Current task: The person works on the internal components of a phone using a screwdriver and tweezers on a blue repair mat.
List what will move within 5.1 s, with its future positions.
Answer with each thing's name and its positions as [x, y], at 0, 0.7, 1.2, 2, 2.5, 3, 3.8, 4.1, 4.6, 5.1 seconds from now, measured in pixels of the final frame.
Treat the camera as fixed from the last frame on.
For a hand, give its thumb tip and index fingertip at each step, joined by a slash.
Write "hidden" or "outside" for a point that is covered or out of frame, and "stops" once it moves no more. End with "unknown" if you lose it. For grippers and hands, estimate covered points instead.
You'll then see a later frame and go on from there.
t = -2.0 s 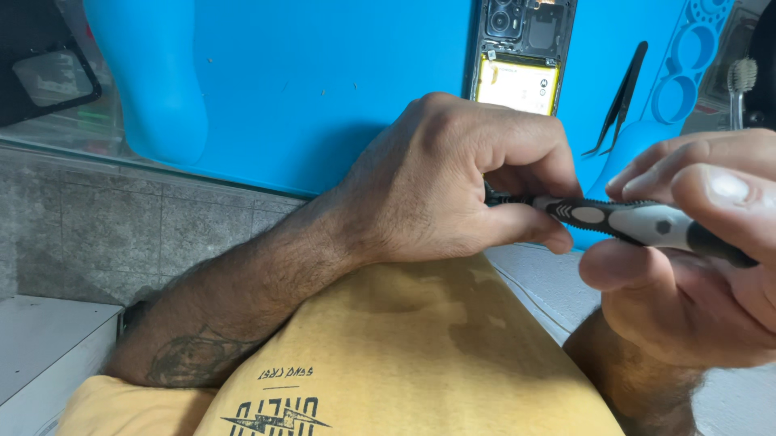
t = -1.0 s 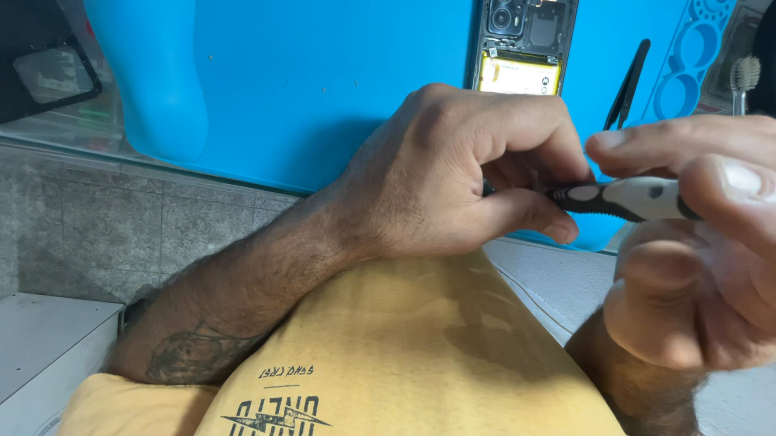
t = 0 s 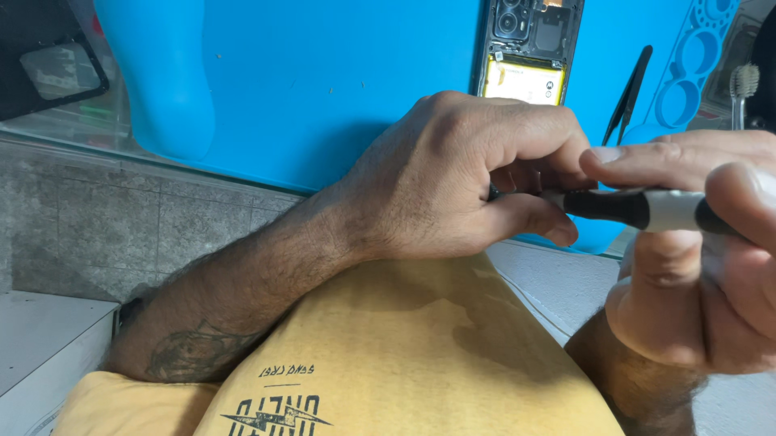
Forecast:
black and grey precision screwdriver: [630, 208] [626, 211] [620, 200] [665, 234] [690, 219] [692, 217] [681, 220] [692, 225] [679, 225] [684, 239]
left hand: [577, 236]/[574, 188] [582, 239]/[577, 195] [578, 233]/[592, 192] [500, 217]/[500, 197] [522, 197]/[509, 208] [549, 178]/[510, 196] [515, 185]/[485, 218] [523, 174]/[512, 218] [520, 180]/[516, 192] [373, 115]/[374, 117]
right hand: [682, 243]/[727, 181] [607, 236]/[711, 183] [637, 203]/[713, 147] [751, 266]/[674, 213] [771, 236]/[708, 211] [753, 233]/[707, 207] [727, 226]/[774, 178] [734, 236]/[763, 190] [719, 237]/[667, 222] [722, 270]/[738, 223]

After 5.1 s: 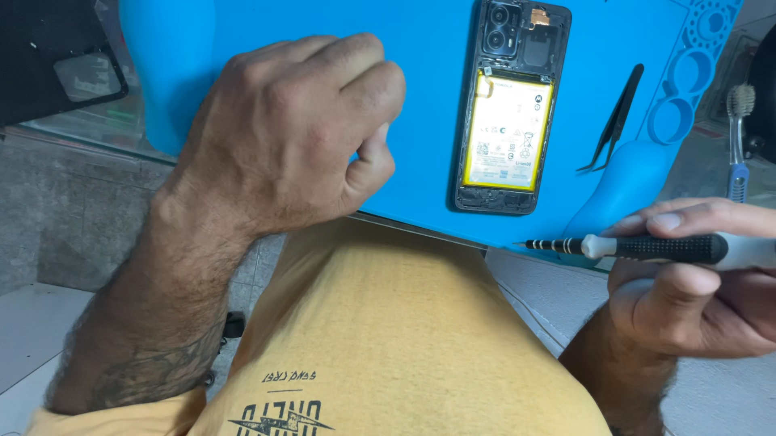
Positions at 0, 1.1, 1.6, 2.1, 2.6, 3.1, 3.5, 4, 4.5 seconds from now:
black and grey precision screwdriver: [661, 248] [597, 207] [593, 207] [575, 226] [600, 225] [592, 219] [602, 217] [596, 209] [589, 210]
left hand: [358, 120]/[357, 121] [510, 210]/[511, 208] [508, 210]/[509, 207] [524, 231]/[500, 214] [547, 240]/[561, 202] [533, 222]/[525, 214] [544, 224]/[568, 209] [546, 231]/[559, 196] [546, 237]/[547, 191]
right hand: [694, 279]/[717, 235] [581, 232]/[693, 144] [575, 233]/[689, 157] [590, 255]/[620, 234] [617, 250]/[672, 173] [620, 238]/[646, 185] [625, 245]/[663, 199] [617, 232]/[670, 181] [614, 250]/[668, 176]

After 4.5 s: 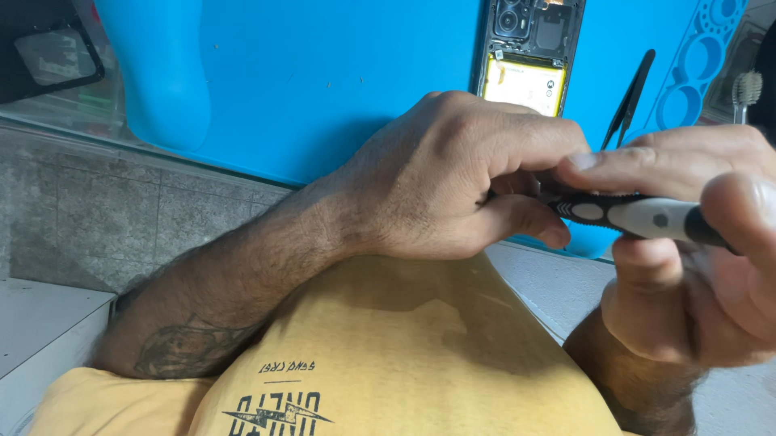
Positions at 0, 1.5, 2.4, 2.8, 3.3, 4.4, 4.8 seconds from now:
black and grey precision screwdriver: [621, 213] [670, 217] [661, 200] [658, 205] [657, 195] stops
left hand: [567, 237]/[572, 191] [593, 194]/[613, 179] [565, 191]/[575, 191] [564, 193]/[570, 193] [563, 197]/[597, 172] [591, 197]/[635, 173] [595, 213]/[644, 167]
right hand: [646, 255]/[727, 184] [690, 247]/[682, 209] [650, 226]/[657, 182] [636, 231]/[649, 198] [639, 224]/[754, 149] [685, 196]/[639, 161] [682, 193]/[651, 156]

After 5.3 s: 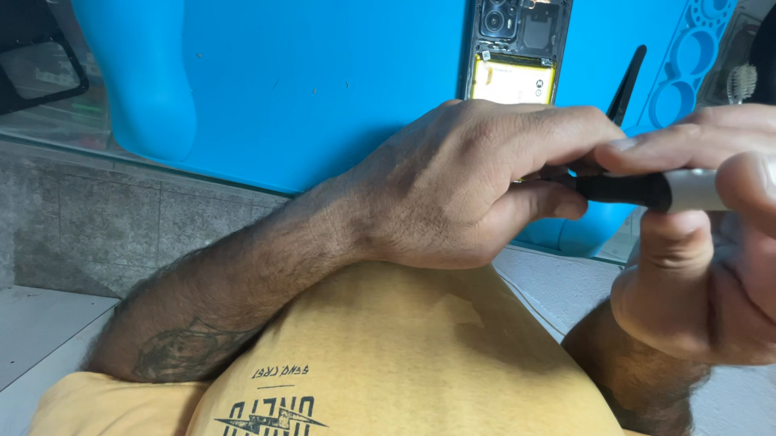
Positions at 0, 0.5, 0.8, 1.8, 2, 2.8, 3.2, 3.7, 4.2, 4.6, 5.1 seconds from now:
black and grey precision screwdriver: [645, 190] [644, 205] [632, 212] [619, 197] [620, 199] [551, 40] outside outside [384, 5] [390, 50] [395, 51]
left hand: [578, 209]/[625, 165] [585, 218]/[621, 178] [565, 231]/[565, 185] [554, 212]/[604, 178] [566, 217]/[609, 174] [565, 102]/[585, 53] [504, 13]/outside [532, 9]/[545, 5] [457, 63]/[472, 78] [457, 89]/[477, 97] [464, 88]/[481, 101]
right hand: [684, 221]/[735, 163] [642, 220]/[759, 157] [580, 230]/[735, 186] [621, 210]/[750, 125] [644, 210]/[740, 147] [578, 143]/[598, 125] [551, 134]/[572, 122] [550, 117]/[558, 132] outside outside outside

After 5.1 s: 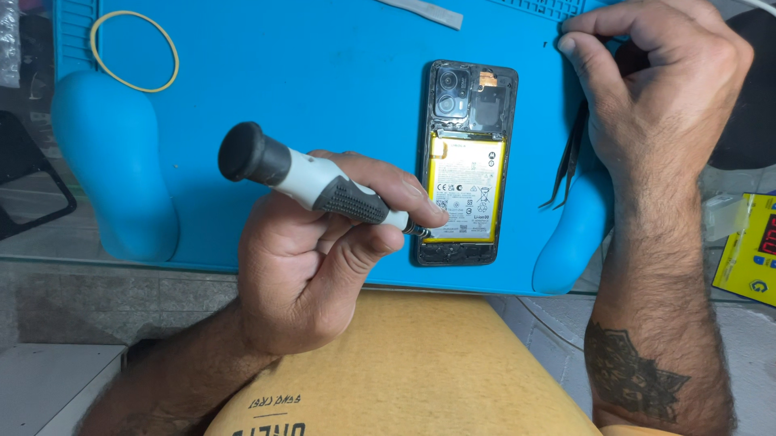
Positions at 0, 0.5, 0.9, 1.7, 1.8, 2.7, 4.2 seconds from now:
black and grey precision screwdriver: [333, 191] [337, 195] [335, 197] [477, 247] [541, 288] [562, 311] [560, 296]
left hand: [392, 226]/[417, 214] [393, 229]/[411, 217] [393, 231]/[415, 213] [479, 289]/[477, 237] [515, 323]/[523, 278] [535, 316]/[526, 301] [535, 309]/[520, 289]
right hand: [576, 31]/[578, 32] [569, 30]/[576, 26] [562, 30]/[576, 23] [623, 176]/[631, 154] [592, 353]/[701, 246] [535, 301]/[673, 328] [559, 308]/[674, 278]

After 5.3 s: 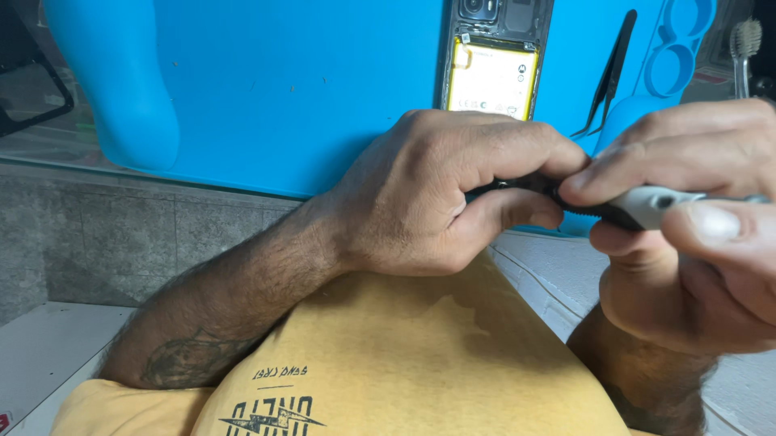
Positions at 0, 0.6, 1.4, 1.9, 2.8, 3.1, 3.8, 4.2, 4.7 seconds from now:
black and grey precision screwdriver: [606, 203] [610, 195] [589, 206] [601, 189] [608, 201] [608, 196] [604, 196] [593, 194] [613, 183]
left hand: [563, 214]/[582, 186] [575, 231]/[553, 180] [576, 251]/[526, 172] [576, 224]/[555, 176] [562, 212]/[574, 194] [566, 211]/[581, 183] [569, 212]/[588, 191] [561, 208]/[589, 178] [566, 203]/[593, 188]
right hand: [620, 238]/[672, 211] [604, 214]/[712, 142] [622, 243]/[722, 170] [594, 224]/[727, 174] [661, 247]/[758, 154] [651, 224]/[770, 146] [579, 225]/[713, 166] [571, 224]/[705, 185] [583, 202]/[698, 150]

